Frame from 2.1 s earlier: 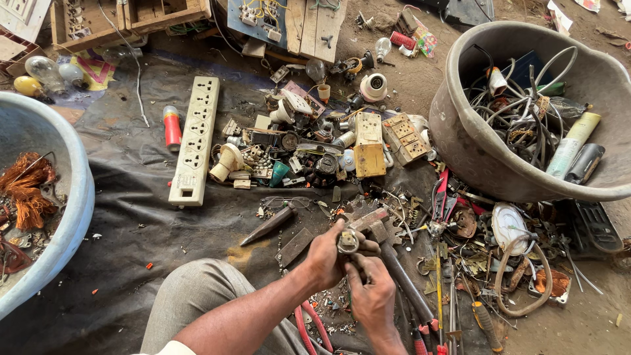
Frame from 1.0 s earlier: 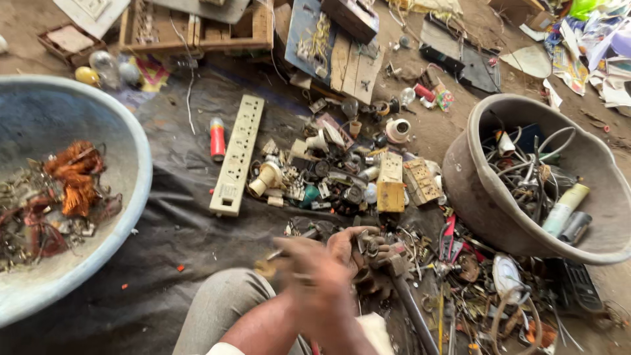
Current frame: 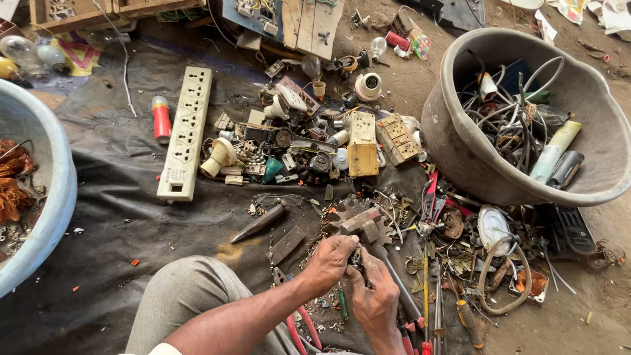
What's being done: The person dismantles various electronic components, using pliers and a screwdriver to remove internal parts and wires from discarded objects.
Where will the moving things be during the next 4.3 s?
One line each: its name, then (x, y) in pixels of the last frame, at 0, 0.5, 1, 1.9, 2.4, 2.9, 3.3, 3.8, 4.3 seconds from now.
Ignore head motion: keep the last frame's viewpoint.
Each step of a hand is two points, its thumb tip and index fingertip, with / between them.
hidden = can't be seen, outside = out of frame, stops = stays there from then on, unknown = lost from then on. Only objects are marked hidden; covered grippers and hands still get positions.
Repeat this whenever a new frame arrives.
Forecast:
red-handled screwdriver: hidden (344, 311) (355, 316) (338, 326) (341, 324) (343, 322) (345, 314) (361, 310) (355, 307)
left hand: (355, 236)/(359, 255) (357, 239)/(361, 244) (358, 240)/(360, 245) (354, 233)/(357, 235) (349, 225)/(354, 230) (347, 228)/(352, 233) (356, 230)/(356, 228) (352, 246)/(356, 245) (359, 233)/(359, 238)
right hand: (349, 269)/(363, 249) (349, 268)/(359, 255) (349, 272)/(359, 257) (356, 267)/(344, 269) (348, 269)/(347, 261) (360, 263)/(350, 274) (359, 260)/(350, 258) (367, 258)/(362, 251) (367, 262)/(369, 250)

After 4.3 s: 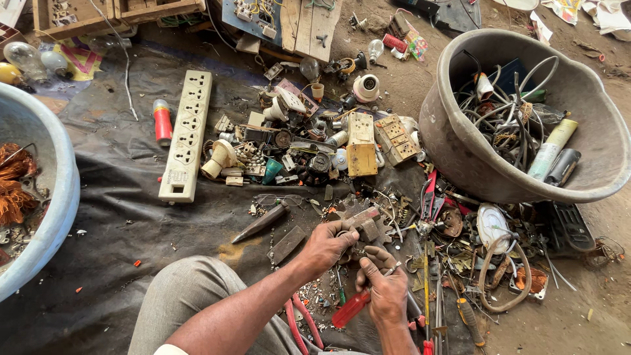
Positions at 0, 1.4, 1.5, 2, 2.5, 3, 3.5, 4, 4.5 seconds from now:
red-handled screwdriver: (354, 306) (351, 307) (351, 307) (351, 308) (347, 309) (348, 311) (356, 325) (356, 321) (336, 322)
small metal and ceramic socket part: (348, 247) (346, 260) (346, 260) (349, 260) (355, 265) (358, 265) (359, 266) (357, 265) (332, 233)
left hand: (357, 232)/(357, 237) (356, 246)/(353, 254) (355, 246)/(353, 253) (357, 246)/(356, 252) (359, 244)/(357, 255) (357, 247)/(351, 255) (358, 249)/(355, 259) (357, 255)/(357, 265) (334, 214)/(338, 218)
right hand: (365, 261)/(367, 249) (352, 271)/(355, 265) (352, 269)/(355, 262) (345, 269)/(354, 254) (364, 261)/(363, 260) (370, 258)/(363, 261) (370, 262)/(364, 275) (369, 257)/(362, 269) (324, 271)/(326, 271)

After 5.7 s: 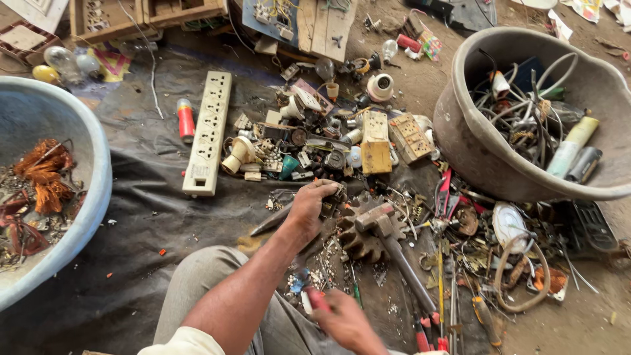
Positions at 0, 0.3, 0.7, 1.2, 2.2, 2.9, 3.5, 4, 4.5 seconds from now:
red-handled pliers: (315, 298) (364, 262) (361, 248) stops
small metal and ceramic socket part: (333, 192) (339, 195) (347, 199) (349, 201) (345, 206) stops
left hand: (335, 185)/(339, 188) (338, 187)/(342, 191) (346, 194)/(350, 196) (351, 198)/(353, 201) (348, 201)/(347, 205) (348, 201)/(351, 205) (350, 197)/(363, 205) (352, 199)/(363, 206) (344, 193)/(355, 208)
right hand: (314, 310)/(322, 309) (362, 289)/(360, 283) (346, 277)/(346, 262) (345, 277)/(346, 269) (342, 262)/(345, 278) (345, 268)/(350, 284) (360, 269)/(345, 264) (361, 265)/(348, 274) (357, 262)/(352, 281)

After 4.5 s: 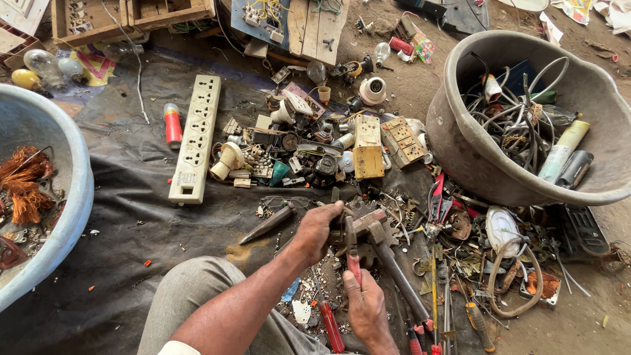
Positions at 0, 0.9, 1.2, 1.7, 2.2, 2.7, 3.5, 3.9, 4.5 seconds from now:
red-handled pliers: (353, 261) (351, 264) (347, 265) (348, 284) (349, 286) (350, 284) (323, 300) stops
small metal and ceramic socket part: (342, 215) (342, 216) (338, 222) (342, 235) (346, 238) (346, 237) (359, 251) stops
left hand: (338, 202)/(350, 217) (341, 204)/(349, 216) (336, 202)/(348, 213) (346, 211)/(359, 219) (349, 217)/(360, 223) (350, 215)/(352, 228) (362, 231)/(363, 244) (367, 238)/(366, 251) (364, 236)/(364, 252)
right hand: (352, 272)/(347, 291) (352, 274)/(343, 267) (355, 273)/(346, 291) (362, 291)/(353, 313) (362, 290)/(353, 315) (363, 289)/(353, 312) (374, 266)/(366, 266) (372, 263)/(369, 258) (373, 264)/(368, 256)

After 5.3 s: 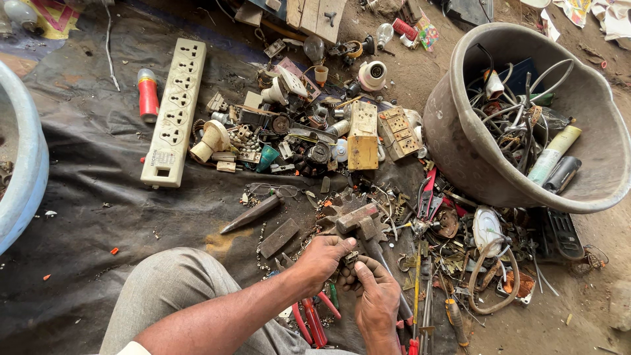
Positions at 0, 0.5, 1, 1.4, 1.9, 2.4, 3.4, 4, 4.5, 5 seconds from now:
small metal and ceramic socket part: (350, 257) (352, 259) (353, 257) (353, 257) (353, 256) (352, 253) (348, 255) (349, 256) (329, 210) (337, 208)
left hand: (353, 239)/(352, 255) (357, 243)/(351, 255) (355, 239)/(352, 255) (354, 238)/(358, 255) (355, 238)/(355, 255) (348, 229)/(352, 252) (351, 239)/(350, 238) (348, 228)/(356, 243) (330, 193)/(329, 195) (329, 197)/(335, 189)
right hand: (360, 264)/(355, 258) (357, 264)/(354, 261) (367, 262)/(362, 261) (374, 262)/(367, 261) (367, 263)/(362, 258) (363, 267)/(372, 254) (349, 269)/(360, 247) (357, 266)/(352, 250) (304, 307)/(320, 278) (285, 320)/(307, 319)

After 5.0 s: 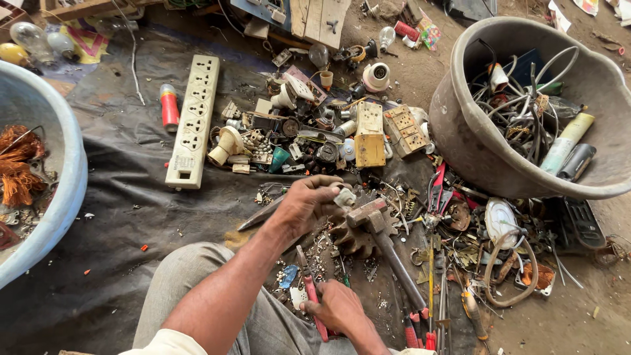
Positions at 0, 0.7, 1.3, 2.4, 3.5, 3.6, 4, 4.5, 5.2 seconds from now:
red-handled pliers: (310, 287) (308, 294) (328, 284) (330, 272) (334, 277) (335, 277) (345, 254) (319, 290) (319, 290)
small metal and ceramic socket part: (344, 197) (321, 196) (317, 192) (334, 213) (339, 218) (338, 218) (323, 211) (341, 235) (353, 245)
left hand: (336, 187)/(342, 180) (321, 167)/(327, 180) (313, 165)/(322, 179) (347, 198)/(348, 206) (358, 215)/(351, 223) (357, 216)/(352, 223) (326, 182)/(328, 194) (338, 201)/(349, 216) (349, 213)/(360, 230)
right hand: (302, 307)/(323, 307) (323, 296)/(333, 285) (325, 310)/(318, 283) (349, 322)/(320, 290) (337, 323)/(333, 309) (330, 315)/(327, 302) (345, 291)/(347, 253) (346, 260)/(358, 250) (357, 254)/(358, 247)

